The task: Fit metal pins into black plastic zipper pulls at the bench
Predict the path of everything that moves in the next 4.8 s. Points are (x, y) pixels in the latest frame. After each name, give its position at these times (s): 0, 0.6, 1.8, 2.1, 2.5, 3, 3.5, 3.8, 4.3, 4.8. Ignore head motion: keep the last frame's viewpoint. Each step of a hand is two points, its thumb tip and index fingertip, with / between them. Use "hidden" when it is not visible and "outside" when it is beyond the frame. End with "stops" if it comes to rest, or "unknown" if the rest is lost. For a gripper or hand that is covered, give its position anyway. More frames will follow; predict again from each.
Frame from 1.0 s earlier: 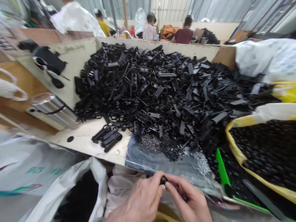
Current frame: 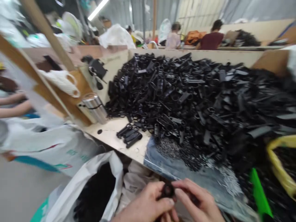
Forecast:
black plastic zipper pull with ring end: (166, 191) (167, 184) (166, 192) (168, 182) (170, 157) (170, 158) (166, 165) (168, 165) (168, 163) (170, 166)
thin metal pick tool: hidden (183, 182) (182, 187) (186, 185) (213, 183) (197, 167) (211, 180) (209, 176) (207, 177) (200, 179)
left hand: (177, 205)/(178, 198) (178, 191)/(174, 193) (180, 195)/(177, 197) (179, 186)/(176, 187) (168, 158)/(170, 157) (165, 158)/(168, 156) (174, 166)/(172, 170) (180, 167)/(175, 172) (183, 165)/(176, 170) (185, 167)/(178, 173)

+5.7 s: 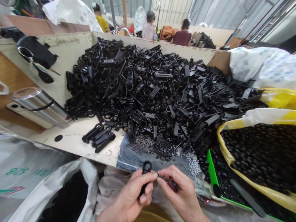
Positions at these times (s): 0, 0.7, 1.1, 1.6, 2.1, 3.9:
black plastic zipper pull with ring end: (146, 173) (146, 173) (145, 171) (143, 167) (143, 166) (133, 157)
thin metal pick tool: (171, 183) (160, 180) (150, 184) (149, 174) (149, 172) hidden
left hand: (157, 174)/(148, 179) (151, 184)/(150, 169) (145, 175)/(150, 175) (146, 169)/(148, 169) (146, 168)/(147, 171) (137, 160)/(136, 153)
right hand: (160, 177)/(158, 177) (152, 175)/(151, 177) (154, 181)/(146, 174) (156, 178)/(147, 176) (155, 176)/(145, 170) (164, 185)/(156, 180)

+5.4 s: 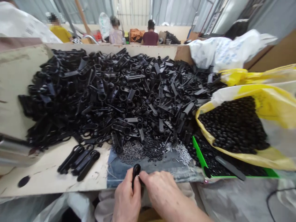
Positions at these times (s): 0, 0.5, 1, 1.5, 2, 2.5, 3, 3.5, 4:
black plastic zipper pull with ring end: (136, 175) (133, 172) (130, 169) (126, 165) (135, 172) (135, 170) (146, 183) (149, 179) (97, 170)
flat black plastic cover strip: hidden (162, 124) (162, 124) (143, 164) (140, 171) (138, 172) hidden hidden hidden
right hand: (150, 184)/(143, 182) (173, 147)/(171, 147) (165, 116)/(164, 119) (156, 172)/(152, 165) (151, 182)/(145, 176) (148, 185)/(140, 180) (145, 185)/(156, 190) (146, 180)/(157, 185) (119, 171)/(118, 163)

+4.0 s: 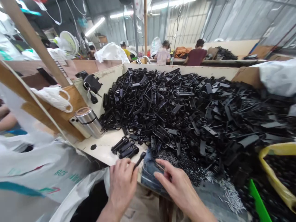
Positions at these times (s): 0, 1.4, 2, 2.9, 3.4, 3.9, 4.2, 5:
black plastic zipper pull with ring end: hidden hidden (184, 181) (182, 198) (178, 194) (168, 202) (166, 206) (170, 172)
thin metal pick tool: (160, 166) (216, 153) (217, 186) (209, 215) (196, 206) (186, 198) (184, 203) (208, 197)
left hand: (137, 167)/(138, 166) (157, 140)/(166, 140) (196, 188)/(193, 186) (185, 206)/(186, 197) (168, 200)/(174, 183) (182, 209)/(171, 192) (180, 213)/(171, 196) (168, 174)/(171, 177)
right hand: (157, 170)/(156, 163) (217, 155)/(213, 153) (200, 179)/(194, 179) (195, 202)/(190, 198) (180, 191)/(175, 183) (174, 192)/(167, 189) (174, 202)/(165, 194) (201, 188)/(196, 191)

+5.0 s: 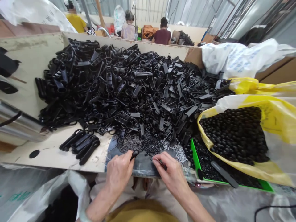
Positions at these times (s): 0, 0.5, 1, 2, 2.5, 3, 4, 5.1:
black plastic zipper pull with ring end: (134, 155) (124, 162) (122, 167) (132, 178) (133, 172) (133, 171) (131, 171) (128, 173)
thin metal pick tool: (161, 164) (160, 163) (149, 160) (159, 172) (145, 174) hidden hidden hidden
left hand: (131, 158)/(134, 159) (135, 159)/(134, 164) (135, 163)/(132, 169) (141, 184)/(142, 175) (137, 181)/(139, 172) (133, 178)/(133, 166) (130, 173)/(132, 164) unknown
right hand: (156, 159)/(153, 163) (151, 160)/(148, 162) (137, 164)/(136, 166) (146, 170)/(143, 170) (138, 171)/(134, 172) (137, 175)/(132, 177) (143, 177)/(134, 178) (154, 191)/(150, 190)

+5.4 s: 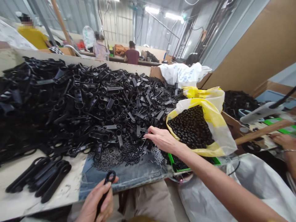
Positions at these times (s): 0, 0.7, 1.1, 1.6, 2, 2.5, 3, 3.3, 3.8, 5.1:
black plastic zipper pull with ring end: (105, 191) (105, 179) (109, 177) (112, 175) (114, 180) (122, 180) (95, 182) (59, 170) hidden hidden
flat black plastic cover strip: (138, 131) (116, 178) (116, 179) (115, 180) hidden hidden hidden hidden hidden hidden
thin metal pick tool: (144, 142) (131, 166) (120, 189) (118, 194) hidden hidden hidden hidden (122, 137) hidden
black plastic zipper pull with ring end: hidden hidden hidden hidden hidden hidden hidden hidden (57, 174) (64, 178)
left hand: (111, 180)/(115, 181) (106, 178)/(107, 164) (109, 175)/(114, 164) (110, 172)/(115, 164) (111, 181)/(111, 168) (113, 194)/(114, 170) (86, 192)/(86, 172) (60, 179)/(64, 167) (69, 178)/(71, 170) (55, 186)/(59, 184)
right hand: (152, 136)/(146, 138) (114, 178)/(111, 176) (115, 176)/(111, 172) (114, 183)/(111, 173) (118, 177)/(119, 172) (116, 182)/(123, 189) (91, 191)/(95, 179) (109, 156)/(108, 157) (127, 140)/(128, 144) (122, 180)/(129, 189)

